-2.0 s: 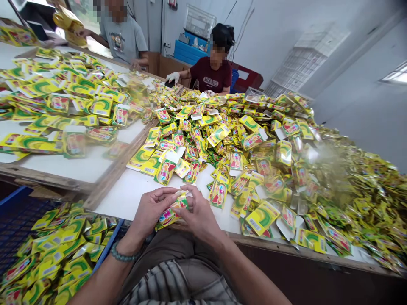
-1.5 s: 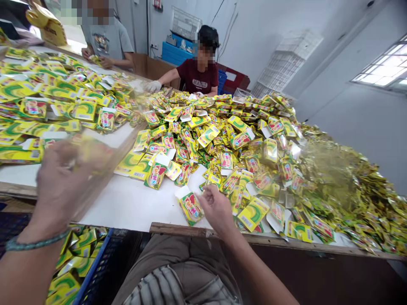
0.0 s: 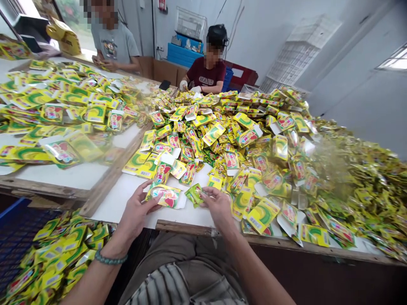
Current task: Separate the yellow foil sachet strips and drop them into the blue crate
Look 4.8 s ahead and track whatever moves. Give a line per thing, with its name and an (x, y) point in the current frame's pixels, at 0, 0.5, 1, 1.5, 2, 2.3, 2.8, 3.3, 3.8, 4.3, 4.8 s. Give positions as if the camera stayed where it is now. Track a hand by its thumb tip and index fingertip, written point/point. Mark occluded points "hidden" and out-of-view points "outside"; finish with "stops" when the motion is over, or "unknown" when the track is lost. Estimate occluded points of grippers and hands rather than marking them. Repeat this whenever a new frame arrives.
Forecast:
yellow watermelon-print box: (165, 197) (171, 213) (173, 212) (174, 210) (175, 211) (175, 214) (175, 216) (170, 211) (164, 210) (164, 218) (168, 219)
green foil sachet: (195, 195) (191, 196) (196, 185) (190, 189) (200, 186) (195, 191) (191, 199) (183, 193) (177, 192) hidden hidden
yellow foil sachet strip: hidden hidden hidden hidden hidden hidden hidden hidden (201, 170) (181, 200) (187, 195)
left hand: (164, 195)/(155, 180) (178, 217)/(179, 202) (181, 205)/(181, 193) (180, 203)/(180, 191) (180, 203)/(181, 192) (180, 204)/(181, 194) (181, 206)/(183, 196) (177, 200)/(173, 189) (172, 198)/(169, 188) (174, 206)/(174, 192) (177, 206)/(177, 193)
right hand: (198, 193)/(200, 191) (194, 194)/(197, 192) (199, 188)/(202, 186) (198, 190)/(201, 189) (206, 190)/(208, 190) (202, 192)/(204, 192) (195, 200)/(197, 200) (202, 172)/(199, 171) (206, 172)/(201, 165) (189, 196)/(186, 191) (193, 189)/(190, 187)

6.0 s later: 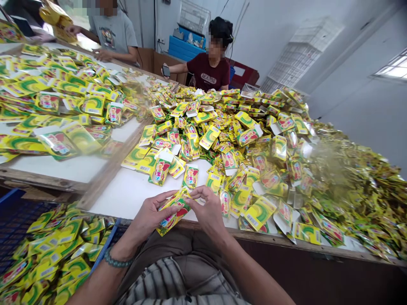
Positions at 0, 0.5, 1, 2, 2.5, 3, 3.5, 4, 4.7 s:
yellow watermelon-print box: (190, 176) (190, 176) (190, 176) (187, 186) (187, 203) (182, 201) (176, 196) (166, 202) (168, 205)
yellow foil sachet strip: hidden hidden (208, 187) (212, 186) (200, 186) (193, 187) (188, 182) (179, 183) (180, 190)
green foil sachet: hidden hidden hidden hidden hidden hidden hidden (195, 195) (194, 187)
right hand: (188, 196)/(191, 195) (180, 198)/(183, 190) (202, 189)/(210, 169) (213, 181)/(213, 177) (202, 183)/(198, 181) (197, 168)/(195, 167) (211, 159)/(207, 159) (201, 185)/(201, 183) (195, 184)/(200, 178)

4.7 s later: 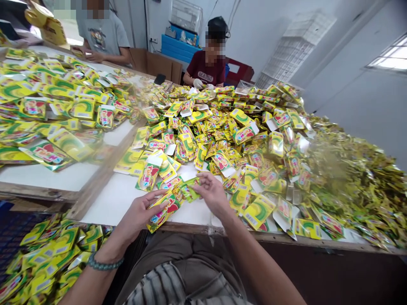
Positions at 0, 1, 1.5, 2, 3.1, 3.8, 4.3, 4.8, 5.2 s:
yellow watermelon-print box: (163, 212) (170, 212) (170, 218) (133, 160) (101, 132) stops
green foil sachet: (191, 190) (183, 198) hidden hidden hidden hidden hidden hidden hidden
yellow foil sachet strip: hidden hidden hidden hidden (195, 204) (202, 203) (196, 202) (185, 205) (188, 201)
left hand: (170, 203)/(168, 191) (172, 203)/(175, 193) (175, 200)/(179, 193) (138, 168)/(127, 157) (192, 192)/(189, 193) (180, 193)/(181, 189) (187, 203)/(180, 192) (187, 204)/(180, 191) (183, 198)/(179, 193)
right hand: (192, 187)/(197, 180) (184, 197)/(185, 200) (176, 208)/(179, 203) (194, 182)/(188, 176) (191, 199)/(195, 192) (207, 189)/(208, 193) (201, 191)/(196, 193) (192, 194)/(189, 192) (187, 199)/(185, 199)

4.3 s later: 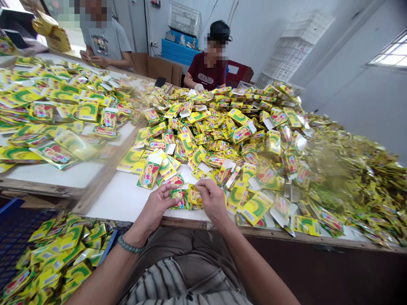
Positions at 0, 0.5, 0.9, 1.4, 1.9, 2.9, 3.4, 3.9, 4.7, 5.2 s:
yellow foil sachet strip: (195, 197) (184, 199) (188, 196) (197, 190) (184, 181) (181, 193) hidden hidden hidden hidden
yellow watermelon-print box: (149, 175) (149, 175) (149, 175) (154, 174) (163, 197) (168, 207) (165, 212) (97, 142) stops
yellow watermelon-print box: hidden hidden hidden (211, 173) (211, 173) (211, 173) (211, 173) (211, 171) (175, 196) (175, 199)
left hand: (186, 197)/(179, 187) (186, 198)/(179, 187) (182, 193)/(178, 188) (157, 173)/(147, 169) (166, 192)/(167, 188) (174, 198)/(174, 189) (175, 198)/(175, 192) unknown
right hand: (200, 186)/(195, 188) (191, 189)/(188, 187) (186, 194)/(184, 195) (197, 188)/(197, 189) (184, 177)/(182, 176) (182, 190)/(179, 196) (170, 200)/(171, 204) (209, 179)/(215, 167) (200, 184)/(196, 178) (196, 174)/(194, 171)

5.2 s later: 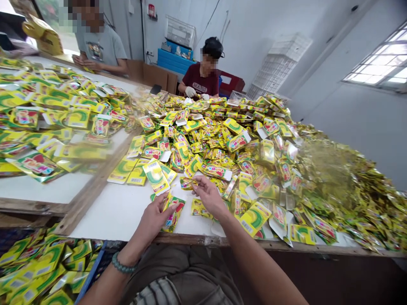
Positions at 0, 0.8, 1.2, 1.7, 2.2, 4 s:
yellow watermelon-print box: (172, 213) (169, 217) (162, 216) (162, 218) (165, 229) (81, 152)
yellow foil sachet strip: (189, 184) (180, 197) (171, 196) (169, 199) hidden hidden
green foil sachet: hidden hidden hidden (182, 185) (178, 208) hidden
left hand: (180, 203)/(175, 192) (177, 199)/(173, 190) (171, 197)/(165, 191) (171, 203)/(165, 193) (174, 217)/(172, 202) unknown
right hand: (194, 186)/(191, 182) (182, 186)/(183, 183) (206, 151)/(204, 148) (186, 180)/(190, 180) (175, 210)/(179, 211) (193, 209)/(192, 197)

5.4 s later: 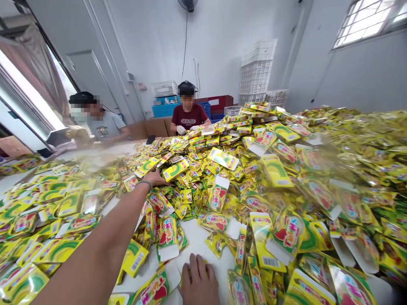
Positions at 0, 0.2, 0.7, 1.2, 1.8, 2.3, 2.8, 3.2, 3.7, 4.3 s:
green foil sachet: hidden hidden hidden hidden (183, 251) outside outside outside outside outside
yellow foil sachet strip: hidden hidden hidden hidden hidden (202, 291) (205, 281) (207, 286) outside outside
right hand: (178, 277)/(183, 264) (178, 276)/(183, 265) (181, 278)/(181, 264) (192, 262)/(200, 237) (183, 248)/(183, 244) outside (214, 300)/(201, 270) (211, 296)/(204, 276) outside outside

